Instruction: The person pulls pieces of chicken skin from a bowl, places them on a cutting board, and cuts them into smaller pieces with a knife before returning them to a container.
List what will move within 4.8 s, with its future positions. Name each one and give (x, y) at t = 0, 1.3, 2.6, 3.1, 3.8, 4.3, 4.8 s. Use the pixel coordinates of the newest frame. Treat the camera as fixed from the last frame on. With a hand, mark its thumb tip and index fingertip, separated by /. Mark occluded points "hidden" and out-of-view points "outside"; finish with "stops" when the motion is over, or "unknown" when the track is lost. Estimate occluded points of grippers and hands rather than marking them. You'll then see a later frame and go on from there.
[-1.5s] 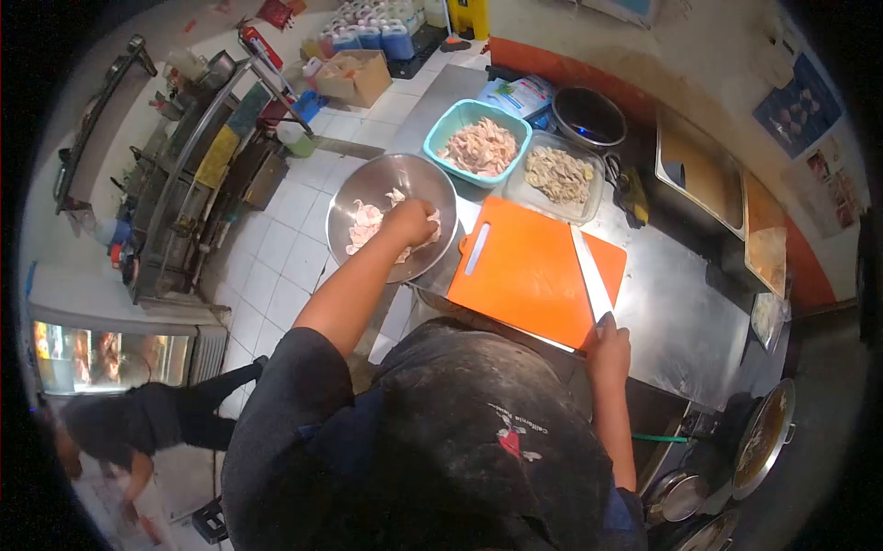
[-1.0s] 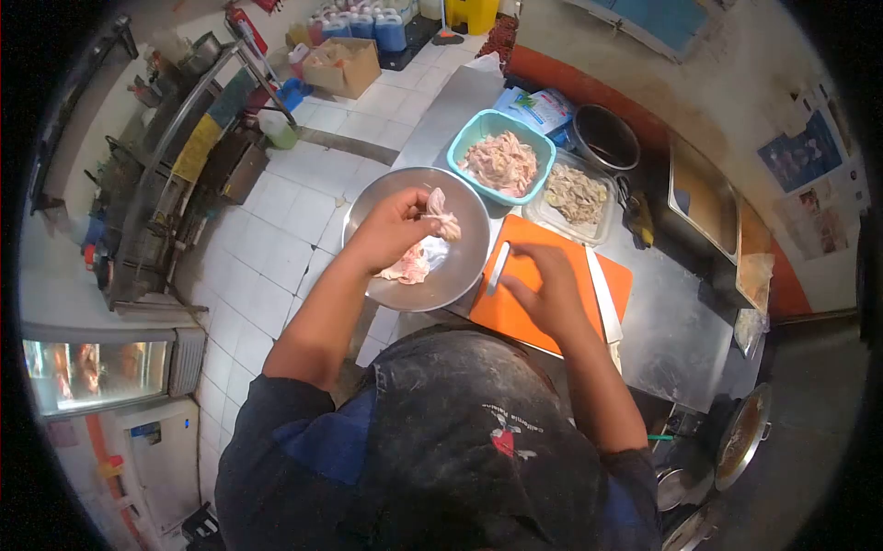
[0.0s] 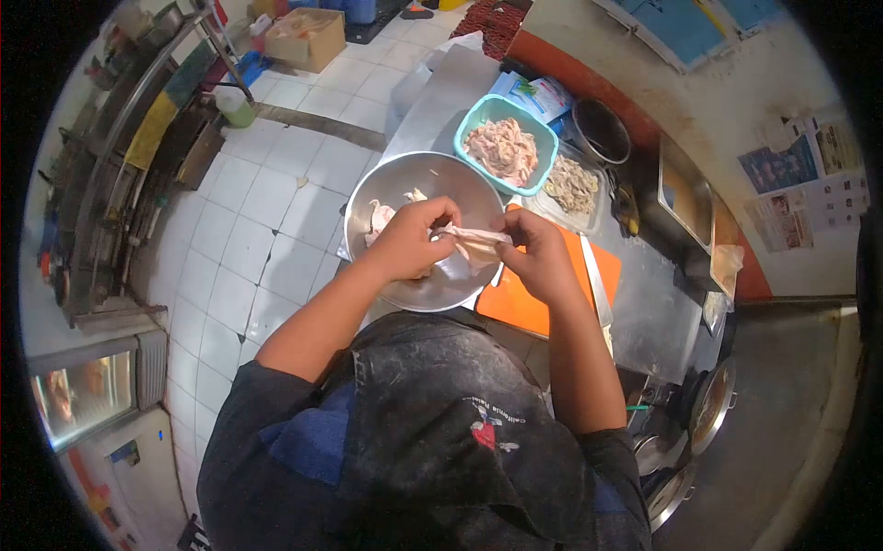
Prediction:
large kitchen knife with white handle: (602, 299) (602, 299) (568, 351) (573, 297) (592, 328) (584, 352) (596, 337)
piece of raw chicken skin: (476, 241) (594, 282) (578, 286) (582, 291) (590, 291) (585, 292) (562, 290)
left hand: (449, 240)/(455, 227) (570, 273)/(575, 271) (552, 293)/(547, 290) (567, 284)/(568, 279) (587, 290)/(587, 283) (574, 288)/(575, 286) (540, 299)/(556, 269)
right hand: (499, 250)/(495, 227) (613, 288)/(612, 280) (581, 390)/(586, 387) (579, 331)/(582, 333) (594, 365)/(598, 364) (585, 391)/(589, 388) (601, 373)/(602, 370)

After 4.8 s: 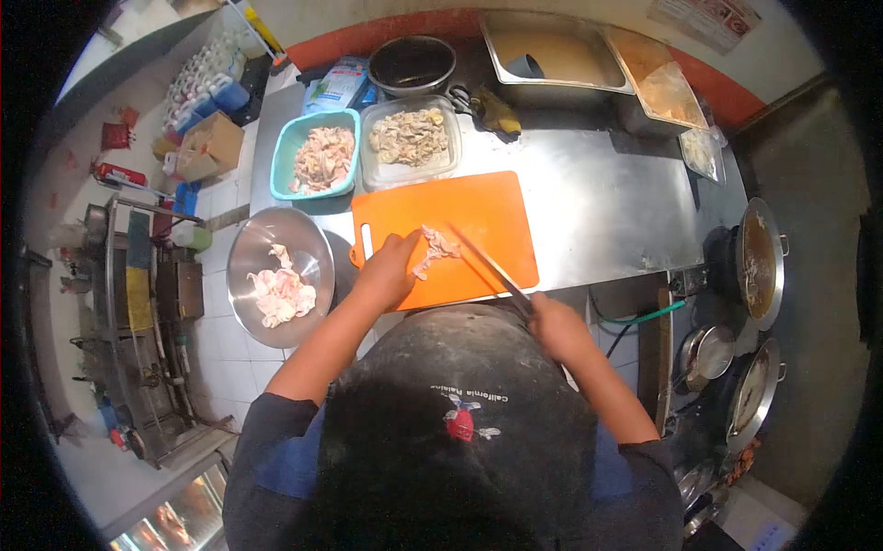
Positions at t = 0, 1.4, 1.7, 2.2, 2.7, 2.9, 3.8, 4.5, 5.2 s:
large kitchen knife with white handle: (504, 278) (491, 233) (481, 234) (469, 242) (469, 242) (469, 242) (469, 242) (469, 242) (463, 249)
piece of raw chicken skin: hidden hidden (286, 291) (271, 272) (254, 288) (265, 291) (288, 284) (456, 242) (466, 234)
left hand: (416, 272)/(415, 233) (286, 282)/(287, 279) (277, 295)/(280, 279) (260, 273)/(263, 265) (249, 292)/(250, 271) (252, 297)/(250, 276) (275, 294)/(274, 288) (419, 252)/(410, 245) (462, 262)/(456, 258)
right hand: (535, 315)/(539, 310) (504, 269)/(519, 258) (479, 272)/(497, 262) (291, 308)/(277, 278) (269, 287)/(267, 268) (271, 300)/(269, 275) (284, 286)/(288, 276) (477, 214)/(478, 199) (504, 269)/(507, 264)

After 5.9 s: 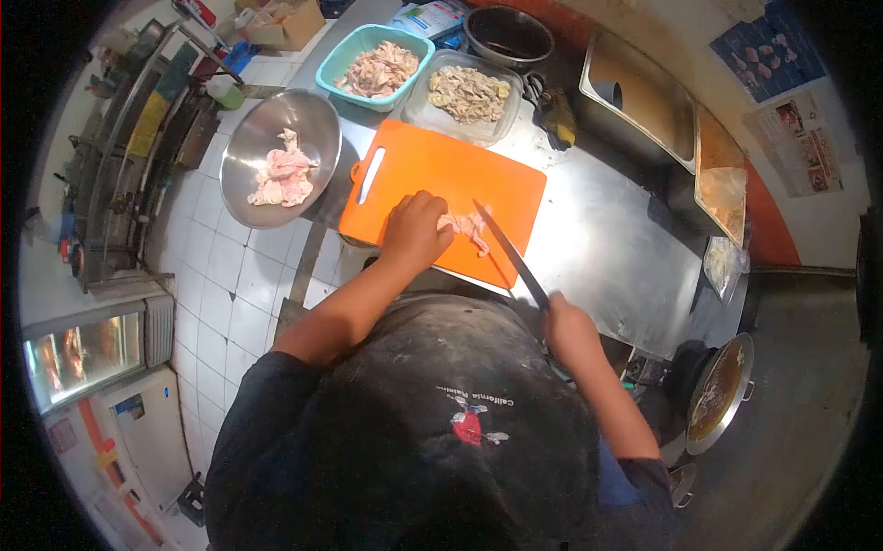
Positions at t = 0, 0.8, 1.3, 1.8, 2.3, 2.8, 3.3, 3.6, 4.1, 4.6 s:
large kitchen knife with white handle: (523, 270) (514, 249) (488, 258) (481, 292) (500, 297) (554, 309) (557, 282) (489, 247) (436, 204) (508, 291)
piece of raw chicken skin: (466, 227) (469, 231) (478, 224) (475, 227) (476, 227) (482, 226) (466, 202) (440, 211) (444, 200) (448, 199)
left hand: (448, 227)/(444, 209) (427, 238)/(426, 232) (446, 234)/(444, 229) (442, 232)/(441, 227) (390, 71)/(390, 57) (494, 211)/(488, 202) (444, 195)/(448, 187) (423, 226)/(413, 205) (428, 218)/(431, 210) (446, 201)/(450, 185)
right hand: (548, 314)/(555, 309) (537, 285)/(541, 285) (505, 300)/(513, 297) (499, 341)/(503, 340) (497, 353)/(508, 353) (541, 361)/(551, 360) (561, 331)/(569, 328) (511, 290)/(521, 288) (462, 245)/(466, 246) (527, 353)/(534, 352)

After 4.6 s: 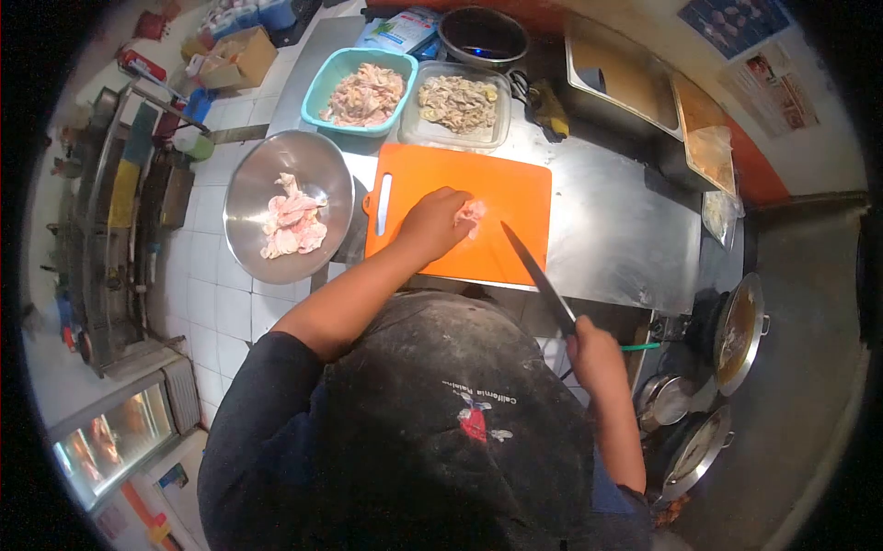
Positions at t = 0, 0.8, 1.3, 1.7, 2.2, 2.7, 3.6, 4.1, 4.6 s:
large kitchen knife with white handle: (546, 291) hidden hidden hidden (524, 192) (511, 209) (504, 199) stops
piece of raw chicken skin: (470, 215) (344, 92) (341, 70) hidden hidden hidden hidden hidden hidden
large piece of raw chicken skin: hidden hidden hidden hidden hidden (265, 195) (441, 195) (494, 209) (480, 208)
left hand: (469, 217)/(469, 201) (340, 97)/(336, 86) (342, 74)/(341, 64) (317, 118)/(311, 85) (292, 245)/(284, 208) (256, 202)/(261, 181) (426, 199)/(418, 196) (470, 205)/(467, 202) (454, 187)/(446, 186)
right hand: (573, 342)/(579, 340) (638, 275)/(642, 266) (598, 271)/(600, 256) (583, 261)/(582, 239) (572, 235)/(577, 230) (533, 253)/(537, 246) (470, 198)/(480, 211) (504, 213)/(502, 210) (520, 213)/(531, 208)

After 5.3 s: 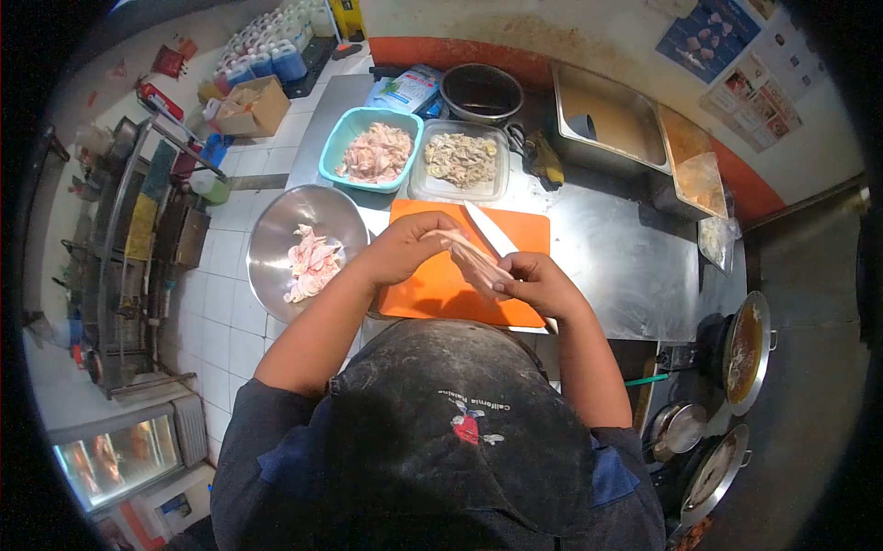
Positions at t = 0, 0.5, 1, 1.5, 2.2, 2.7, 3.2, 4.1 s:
large kitchen knife with white handle: (510, 256) (510, 256) (510, 256) (510, 256) (599, 303) (450, 285) (479, 386) (639, 250)
large piece of raw chicken skin: (476, 262) (495, 250) (478, 281) (467, 267) (467, 268) (477, 270) (475, 270) (489, 269)
left hand: (453, 248)/(452, 248) (449, 229)/(447, 232) (465, 284)/(463, 275) (441, 259)/(439, 239) (441, 286)/(440, 270) (433, 265)/(434, 263) (432, 268)/(435, 266) (554, 288)/(569, 251)
right hand: (493, 284)/(496, 281) (527, 241)/(528, 241) (500, 286)/(506, 278) (514, 243)/(519, 231) (592, 350)/(597, 340) (459, 321)/(467, 320) (490, 427)/(498, 422) (624, 302)/(597, 270)

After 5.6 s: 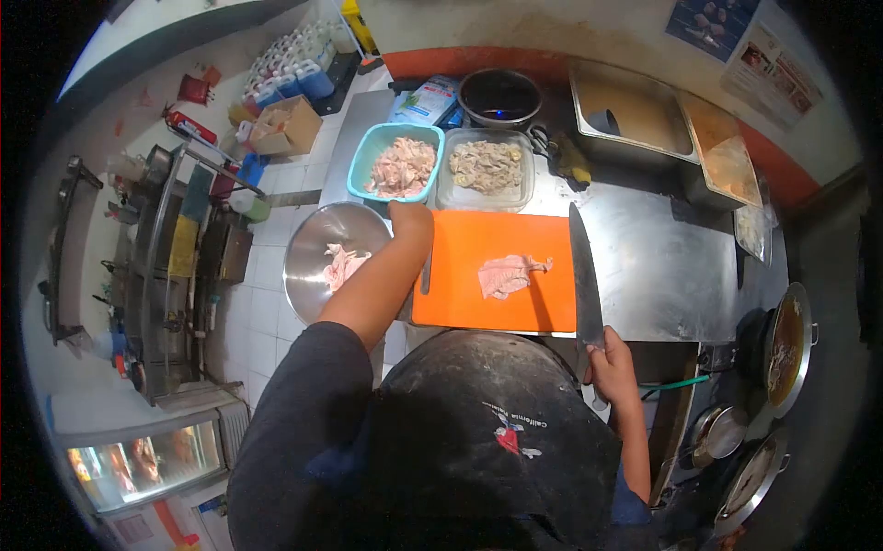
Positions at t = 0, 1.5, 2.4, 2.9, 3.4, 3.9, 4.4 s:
large kitchen knife with white handle: (588, 296) (510, 293) (533, 306) (529, 289) (590, 324) (593, 309) (584, 307)
left hand: (416, 228)/(415, 224) (493, 282)/(490, 276) (500, 279)/(499, 272) (509, 281)/(504, 278) (478, 282)/(474, 271) (513, 292)/(514, 281) (372, 183)/(355, 145)
right hand: (588, 346)/(591, 342) (528, 331)/(531, 333) (548, 350)/(554, 345) (548, 324)/(554, 323) (604, 364)/(609, 359) (604, 348)/(610, 343) (597, 345)/(605, 339)

